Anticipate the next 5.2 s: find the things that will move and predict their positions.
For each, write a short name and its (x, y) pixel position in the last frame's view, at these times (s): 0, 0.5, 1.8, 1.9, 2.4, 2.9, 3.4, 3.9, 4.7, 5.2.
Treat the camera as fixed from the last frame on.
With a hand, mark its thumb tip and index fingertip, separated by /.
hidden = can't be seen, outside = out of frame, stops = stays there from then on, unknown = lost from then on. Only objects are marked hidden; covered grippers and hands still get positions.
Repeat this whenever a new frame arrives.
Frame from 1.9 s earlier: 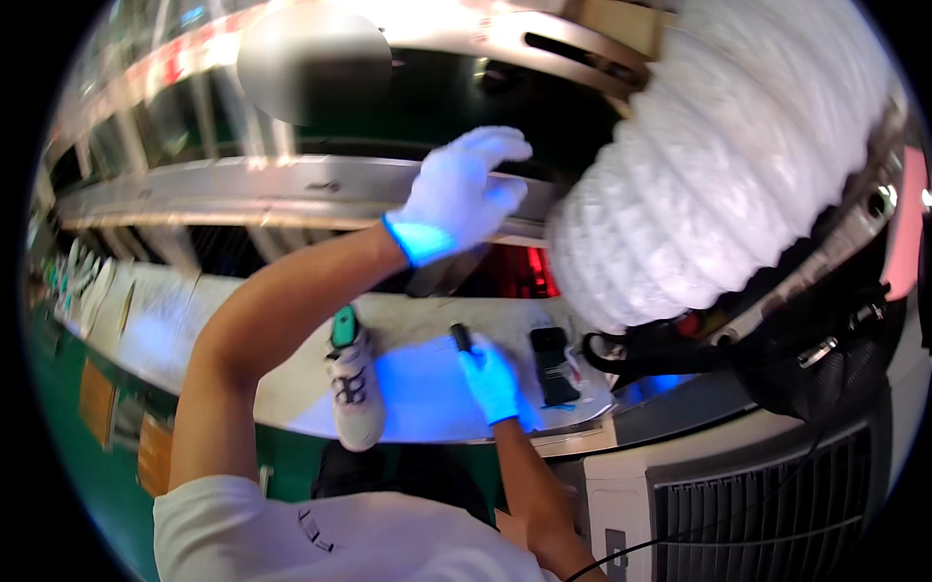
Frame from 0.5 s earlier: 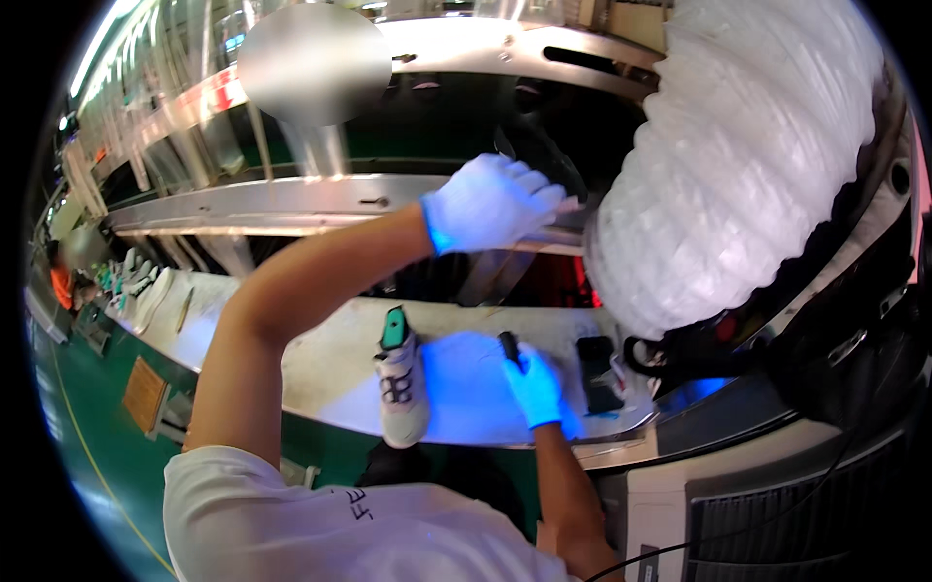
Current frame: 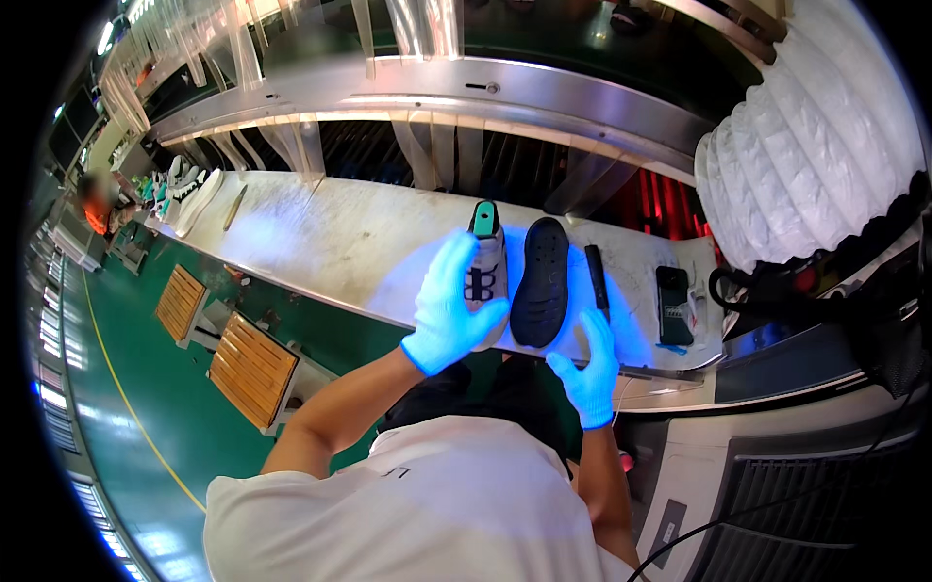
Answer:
white sneaker upper on a green last: (485, 269) (472, 301) (531, 328) (530, 329) (511, 348) (508, 343) (512, 342) (522, 341) (533, 336) (509, 326)
black shoe sole with pink tread: (540, 282) (541, 302) (550, 397) (547, 393) (516, 414) (507, 408) (508, 403) (525, 408) (524, 399) (501, 380)
left hand: (504, 309)/(478, 246) (492, 336)/(446, 277) (531, 352)/(525, 326) (528, 358)/(533, 348) (527, 432)/(502, 405) (526, 426)/(493, 415) (518, 430)/(500, 392) (485, 421)/(505, 388) (486, 415)/(497, 372) (474, 394)/(475, 347)
right hand: (550, 350)/(583, 313) (530, 383)/(541, 367) (589, 371)/(599, 341) (581, 369)/(590, 342) (531, 420)/(552, 397) (521, 422)/(542, 411) (535, 420)/(587, 377) (482, 420)/(518, 371) (469, 406)/(517, 362) (438, 384)/(493, 332)

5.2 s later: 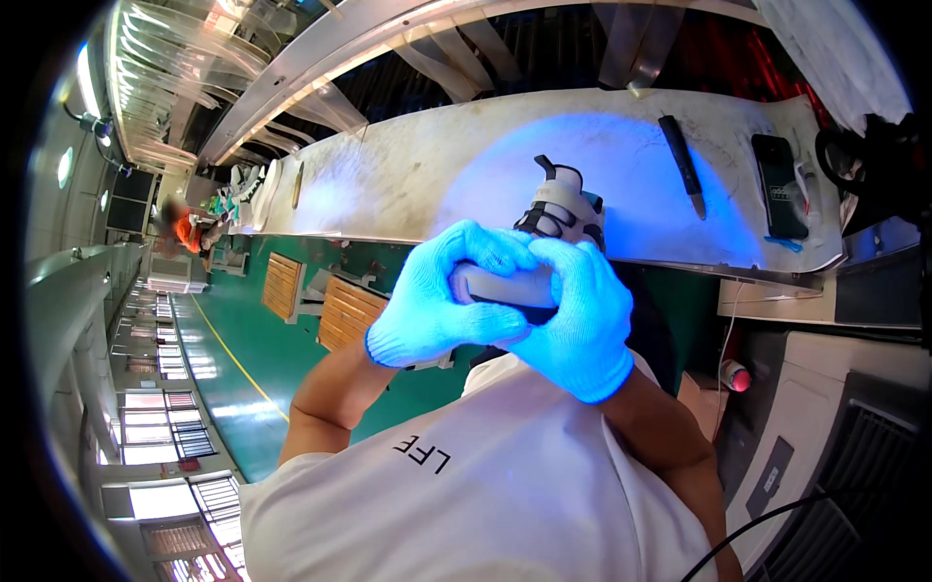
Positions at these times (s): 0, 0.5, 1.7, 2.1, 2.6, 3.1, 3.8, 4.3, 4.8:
white sneaker upper on a green last: (542, 237) (542, 250) (520, 215) (518, 206) (546, 207) (546, 205) (518, 211) (535, 205) (531, 205)
black shoe sole with pink tread: (533, 311) (539, 322) (511, 272) (501, 251) (524, 261) (522, 256) (501, 257) (518, 251) (511, 245)
left hand: (515, 329)/(513, 269) (510, 327)/(503, 276) (464, 277)/(463, 230) (457, 241)/(485, 192) (517, 282)/(525, 207) (512, 277)/(520, 213) (506, 247)/(486, 204) (491, 266)/(511, 178) (475, 257)/(506, 188)
right hand: (483, 318)/(533, 247) (508, 337)/(565, 256) (507, 297)/(537, 217) (493, 281)/(522, 206) (514, 291)/(565, 219) (511, 285)/(563, 215) (482, 281)/(521, 211) (512, 276)/(565, 203) (524, 274)/(565, 210)

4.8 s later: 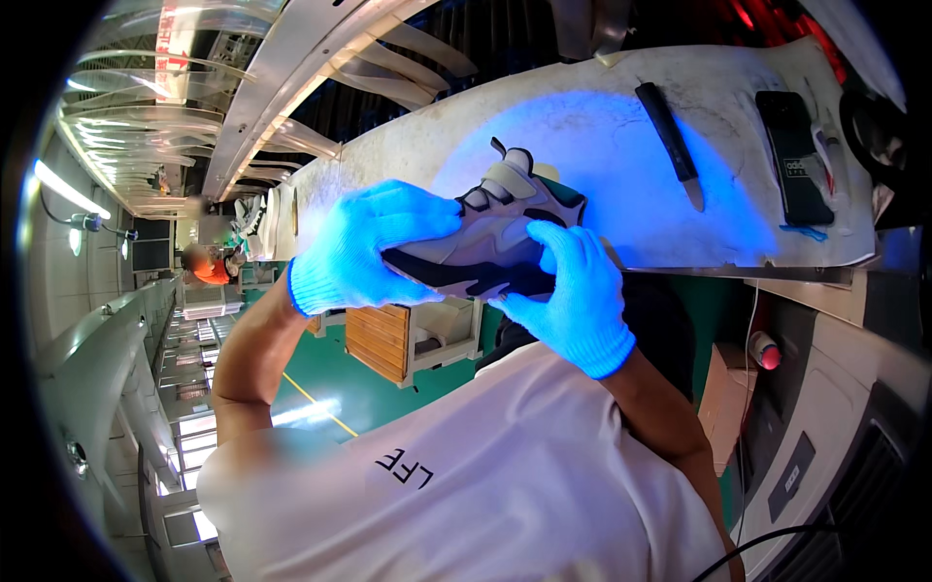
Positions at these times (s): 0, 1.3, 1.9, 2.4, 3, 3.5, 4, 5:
white sneaker upper on a green last: (491, 227) (512, 251) (583, 239) (474, 298) (525, 304) (562, 296) (590, 304) (586, 301)
black shoe sole with pink tread: (473, 276) (476, 283) (610, 300) (462, 353) (495, 323) (514, 316) (570, 379) (575, 402)
left hand: (436, 296)/(452, 220) (400, 351)/(476, 224) (592, 353)/(572, 310) (495, 389)/(462, 354) (509, 421)/(522, 410) (571, 431)/(559, 415) (597, 433)/(628, 406) (590, 421)/(600, 405)
right hand: (500, 297)/(531, 225) (540, 326)/(583, 238) (598, 350)/(669, 247) (444, 394)/(454, 313) (467, 422)/(500, 318) (534, 429)/(579, 328) (587, 434)/(635, 352) (635, 436)/(626, 398)

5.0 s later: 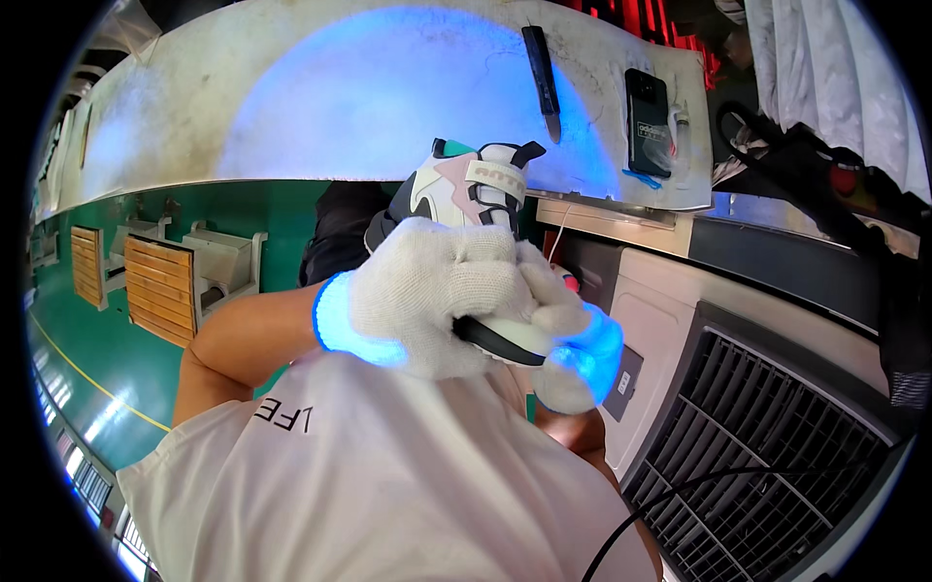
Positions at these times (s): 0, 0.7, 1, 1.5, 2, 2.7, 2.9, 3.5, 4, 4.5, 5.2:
white sneaker upper on a green last: (473, 211) (450, 178) (425, 154) (486, 155) (474, 122) (450, 129) (456, 124) (443, 113) (437, 128) (433, 84) (455, 61)
black shoe sole with pink tread: (469, 323) (419, 240) (405, 248) (502, 254) (482, 190) (454, 186) (459, 185) (473, 172) (426, 183) (484, 101) (512, 68)
left hand: (484, 341)/(514, 318) (416, 284)/(406, 186) (420, 320)/(395, 248) (511, 281)/(542, 207) (467, 213)/(513, 139) (428, 195)/(430, 158) (432, 196)/(426, 157) (461, 190)/(471, 132) (364, 102)/(381, 50) (377, 139)/(413, 34) (438, 123)/(439, 12)
right hand: (545, 345)/(524, 310) (446, 330)/(486, 201) (412, 316)/(419, 190) (493, 279)/(529, 205) (481, 224)/(511, 159) (479, 215)/(502, 143) (482, 214)/(506, 144) (481, 195)/(496, 125) (517, 160)/(539, 139) (526, 45)/(475, 43) (623, 70)/outside

